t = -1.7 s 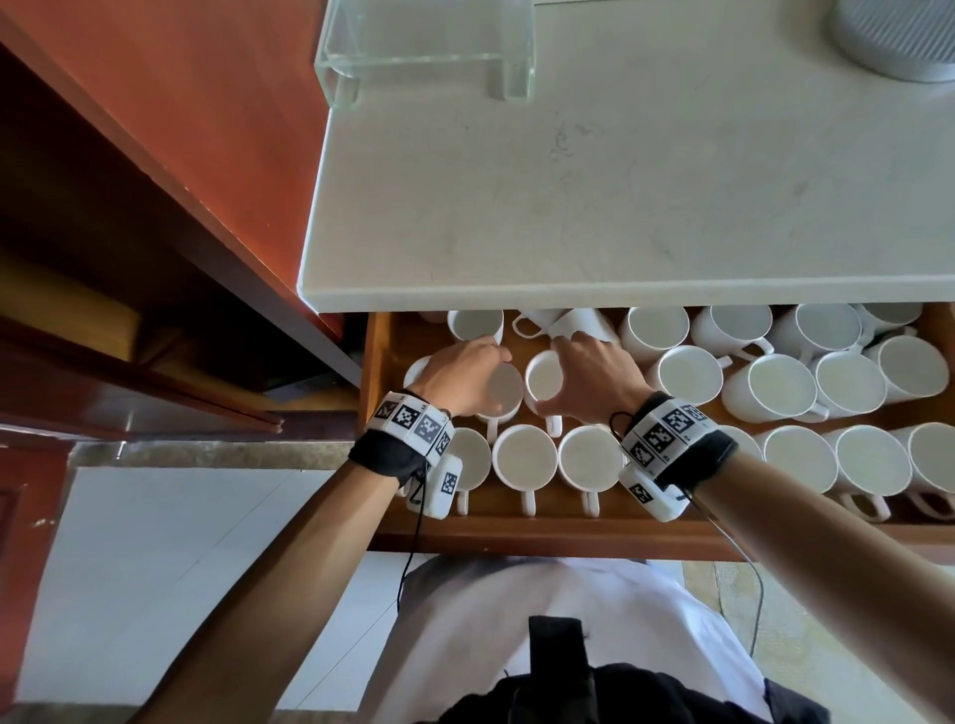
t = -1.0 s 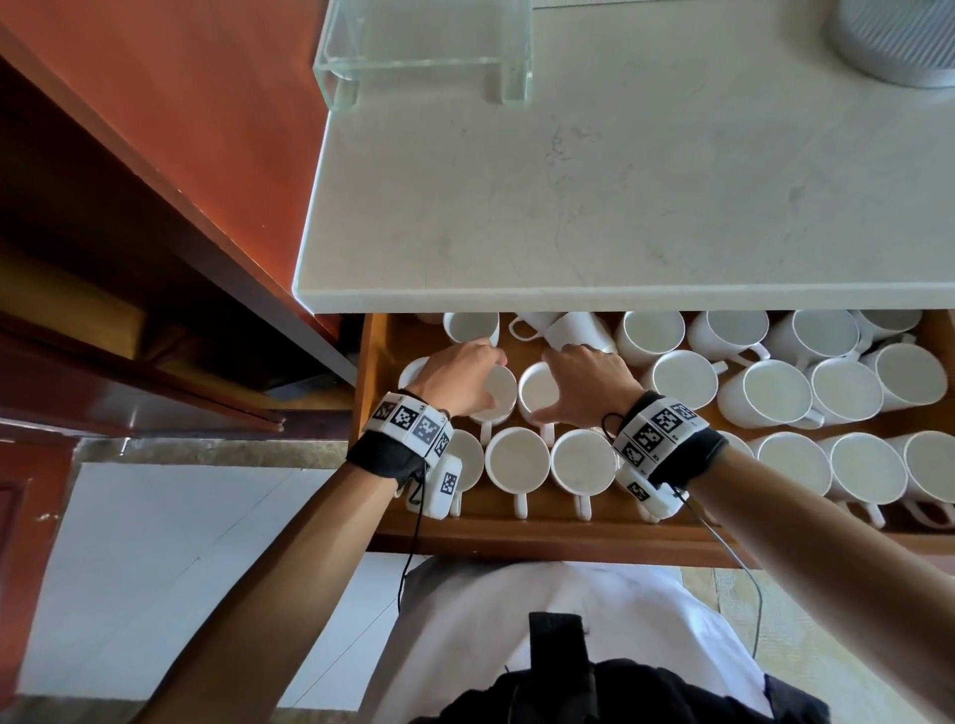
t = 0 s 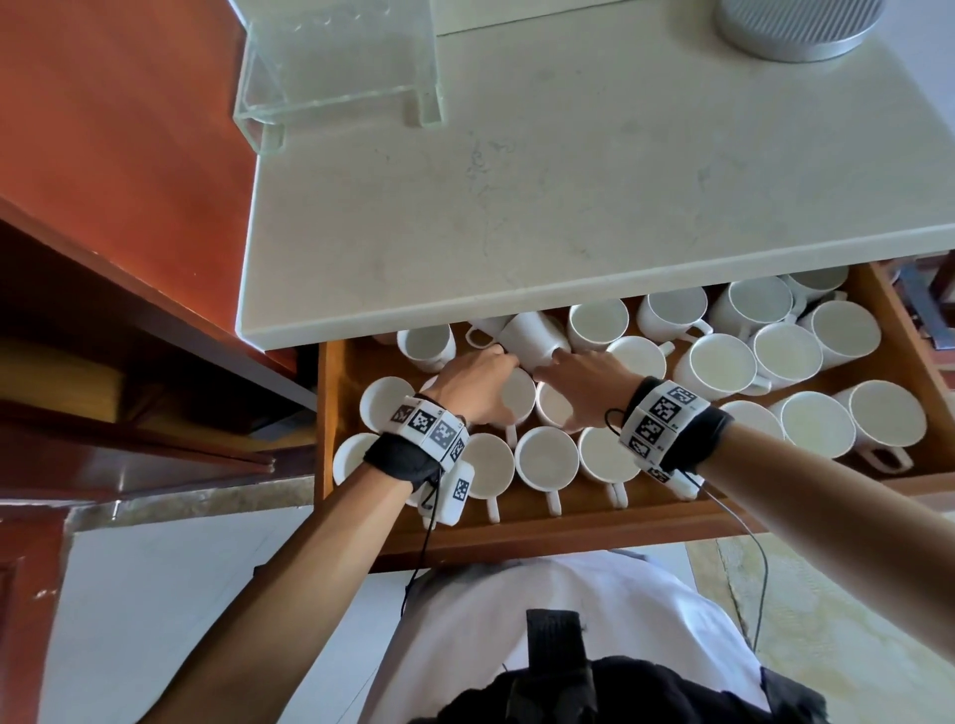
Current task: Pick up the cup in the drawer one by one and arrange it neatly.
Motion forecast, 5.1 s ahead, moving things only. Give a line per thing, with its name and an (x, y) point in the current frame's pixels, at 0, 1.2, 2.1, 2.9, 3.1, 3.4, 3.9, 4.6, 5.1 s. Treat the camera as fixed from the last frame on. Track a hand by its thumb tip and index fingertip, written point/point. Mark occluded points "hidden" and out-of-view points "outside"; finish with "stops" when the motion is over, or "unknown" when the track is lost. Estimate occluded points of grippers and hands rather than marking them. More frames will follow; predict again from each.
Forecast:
white mug: (558, 403) (591, 364) (571, 370) (567, 384) (564, 379) (565, 373) (563, 384) (568, 396) (568, 396)
white mug: (533, 339) (533, 339) (533, 339) (533, 339) (533, 339) (533, 339) (533, 339) (511, 336) (506, 336)
left hand: (512, 422)/(510, 379) (593, 414)/(573, 336) (496, 385)/(499, 375) (502, 364)/(502, 369) (497, 369)/(501, 378) (498, 368)/(505, 376) (519, 349)/(485, 306) (496, 354)/(494, 309) (477, 363)/(474, 321)
right hand: (567, 435)/(541, 378) (564, 345)/(616, 353) (555, 404)/(585, 344) (547, 417)/(584, 361) (547, 409)/(581, 356) (550, 403)/(582, 345) (547, 412)/(577, 359) (518, 359)/(518, 308) (514, 359)/(516, 316)

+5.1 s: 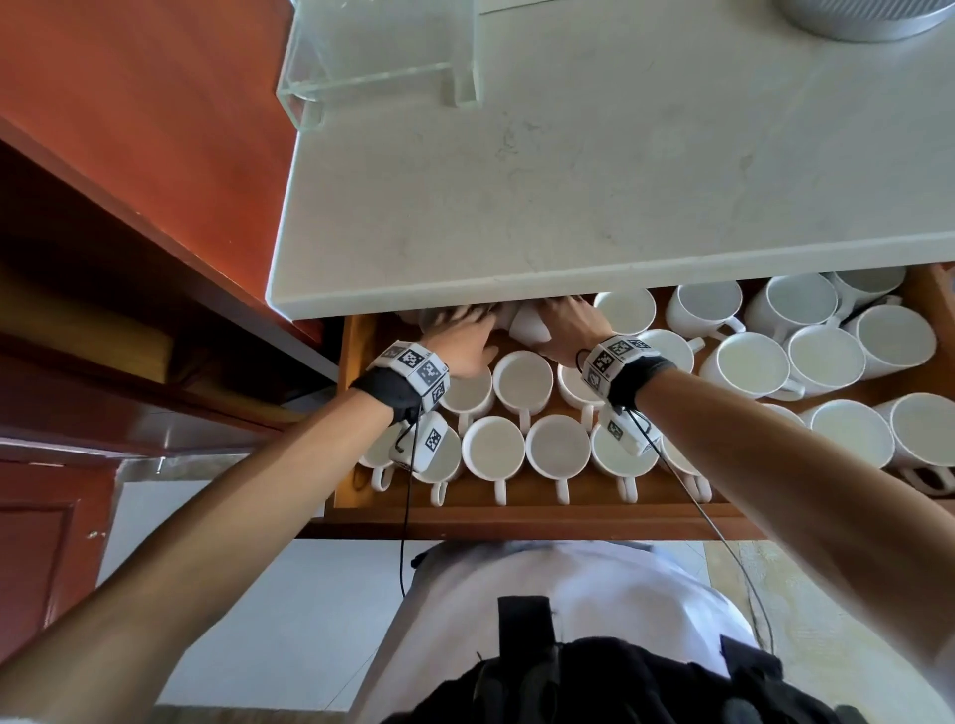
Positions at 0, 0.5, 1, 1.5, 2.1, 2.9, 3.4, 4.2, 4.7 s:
white mug: (528, 322) (527, 332) (534, 324) (541, 329) (540, 326) (539, 320) (552, 318) (544, 322) (545, 328)
left hand: (495, 347)/(496, 305) (488, 343)/(504, 308) (505, 338)/(512, 312) (530, 334)/(507, 336) (511, 334)/(504, 347) (519, 335)/(518, 307) (535, 330)/(534, 310) (469, 332)/(480, 326) (447, 337)/(449, 346)
right hand: (533, 346)/(539, 303) (545, 358)/(517, 305) (541, 355)/(550, 317) (557, 353)/(561, 338) (570, 337)/(564, 329) (603, 353)/(569, 317) (594, 355)/(553, 338) (567, 345)/(560, 340) (579, 356)/(544, 348)

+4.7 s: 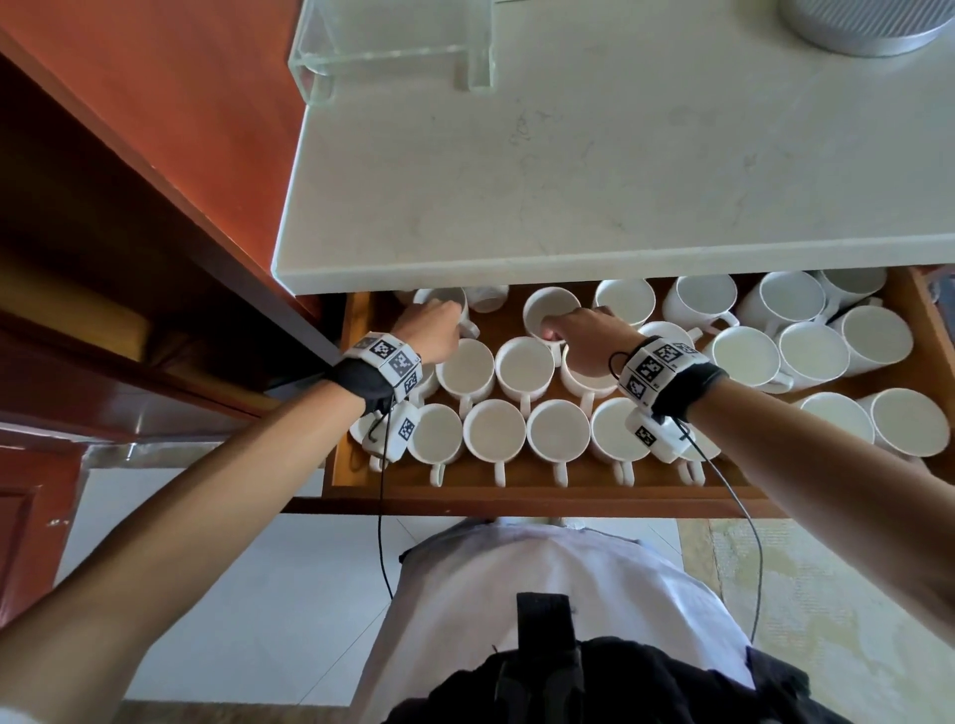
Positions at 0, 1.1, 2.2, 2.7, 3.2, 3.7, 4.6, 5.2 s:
white mug: (442, 306) (441, 307) (441, 307) (438, 306) (431, 308) (428, 308) stops
left hand: (452, 320)/(453, 328) (490, 341)/(507, 349) (499, 326)/(522, 313) (431, 323)/(432, 325) (428, 325)/(420, 337) (442, 315)/(444, 313) (485, 324)/(502, 298) (458, 320)/(464, 336)
right hand: (581, 343)/(546, 334) (611, 328)/(595, 330) (547, 329)/(527, 310) (456, 307)/(461, 280) (447, 297)/(461, 283) (444, 342)/(464, 302) (509, 376)/(507, 340) (511, 352)/(511, 318)

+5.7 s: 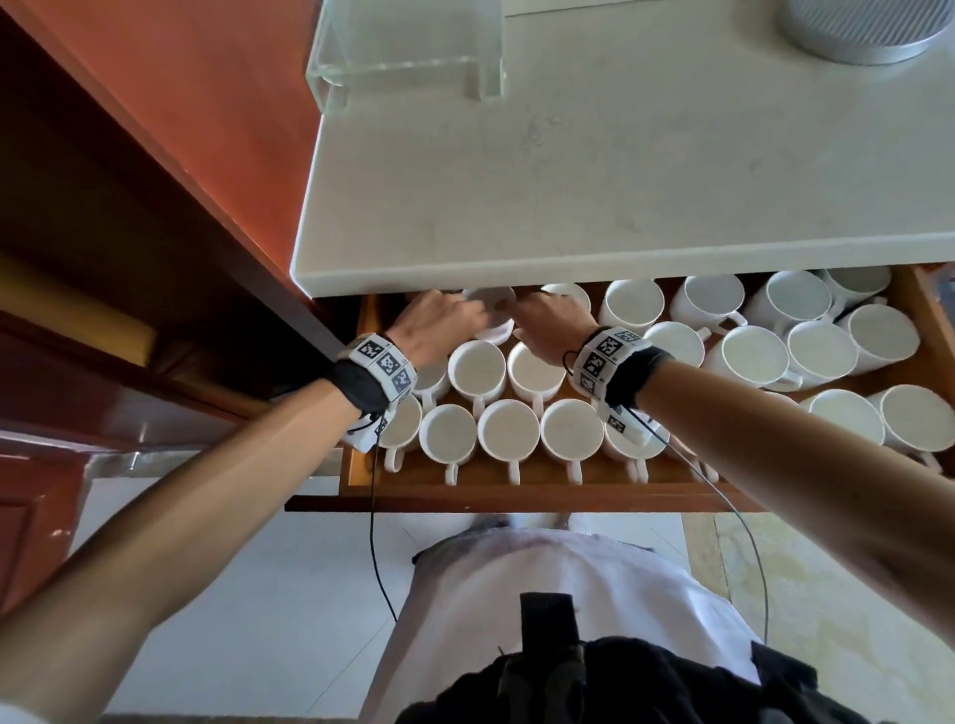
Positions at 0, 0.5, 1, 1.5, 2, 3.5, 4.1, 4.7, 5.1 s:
left hand: (444, 327)/(459, 336) (450, 331)/(459, 334) (395, 341)/(410, 348) (397, 340)/(414, 341) (395, 334)/(404, 336) (418, 335)/(420, 349) (411, 329)/(419, 342) (441, 332)/(448, 328) (425, 327)/(419, 293)
right hand: (524, 327)/(508, 315) (509, 330)/(520, 320) (484, 326)/(505, 322) (493, 329)/(503, 319) (496, 329)/(505, 312) (510, 326)/(499, 320) (520, 330)/(502, 329) (492, 333)/(466, 296) (465, 327)/(446, 280)

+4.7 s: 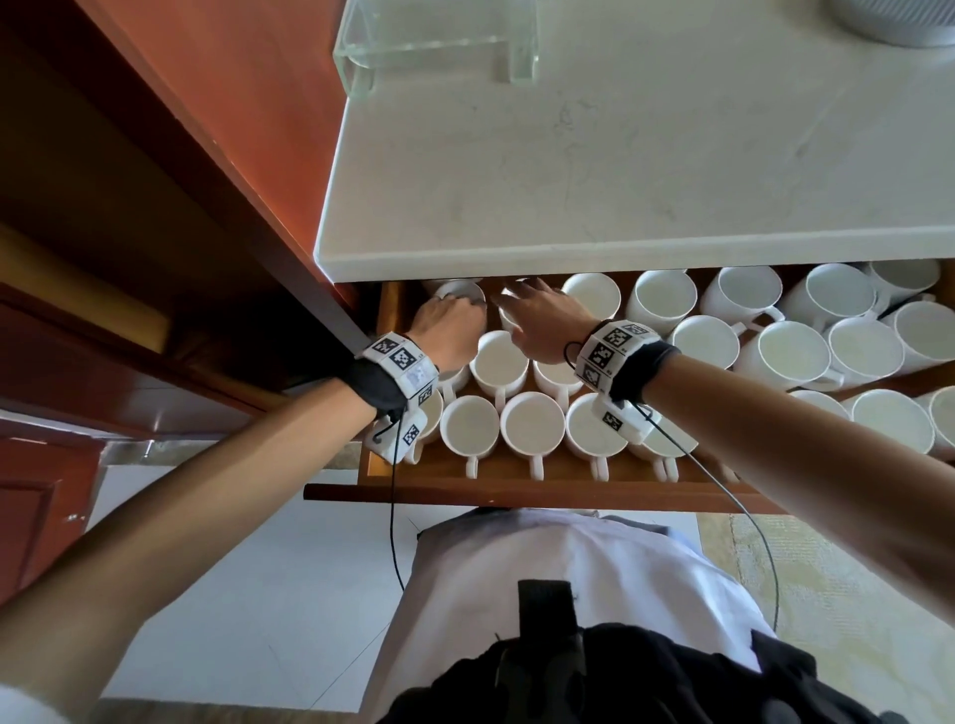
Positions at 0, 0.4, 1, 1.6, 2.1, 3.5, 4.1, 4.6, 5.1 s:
left hand: (464, 321)/(471, 317) (448, 316)/(442, 281) (466, 295)/(447, 286) (465, 306)/(462, 290) (482, 298)/(480, 294) (447, 328)/(458, 323) (481, 309)/(492, 304) (481, 311)/(492, 303) (479, 316)/(504, 295)
right hand: (517, 323)/(491, 285) (488, 316)/(469, 269) (483, 318)/(464, 280) (516, 329)/(500, 286) (527, 334)/(527, 315) (494, 319)/(490, 301) (521, 345)/(511, 332) (530, 343)/(517, 339) (531, 339)/(518, 341)

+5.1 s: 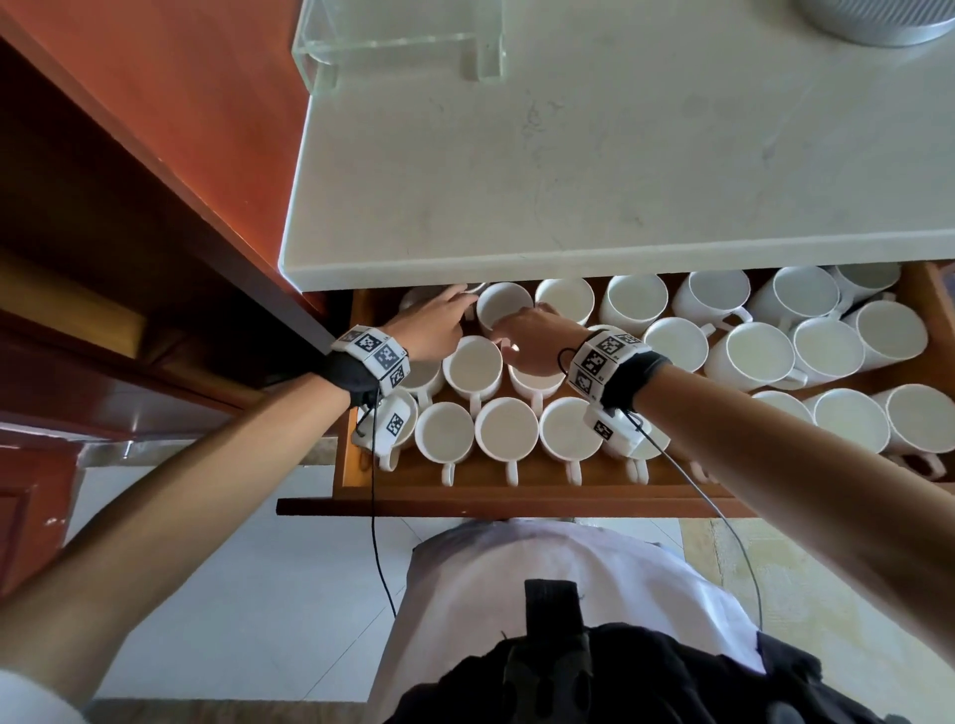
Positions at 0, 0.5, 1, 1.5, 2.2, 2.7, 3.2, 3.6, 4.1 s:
white mug: (675, 345) (675, 345) (675, 345) (675, 345) (675, 345) (675, 345) (689, 350) (698, 343) (722, 357)
left hand: (452, 322)/(478, 299) (413, 331)/(424, 344) (443, 325)/(447, 326) (531, 324)/(543, 323) (543, 327)/(558, 338) (637, 328)/(639, 334) (683, 371)/(677, 370) (664, 358)/(669, 365) (675, 348)/(680, 362)
right hand: (504, 344)/(492, 345) (510, 346)/(495, 343) (532, 338)/(511, 314) (631, 328)/(584, 317) (656, 320)/(627, 310) (721, 329)/(702, 322) (722, 347)/(694, 361) (752, 347)/(722, 336) (745, 348)/(710, 326)

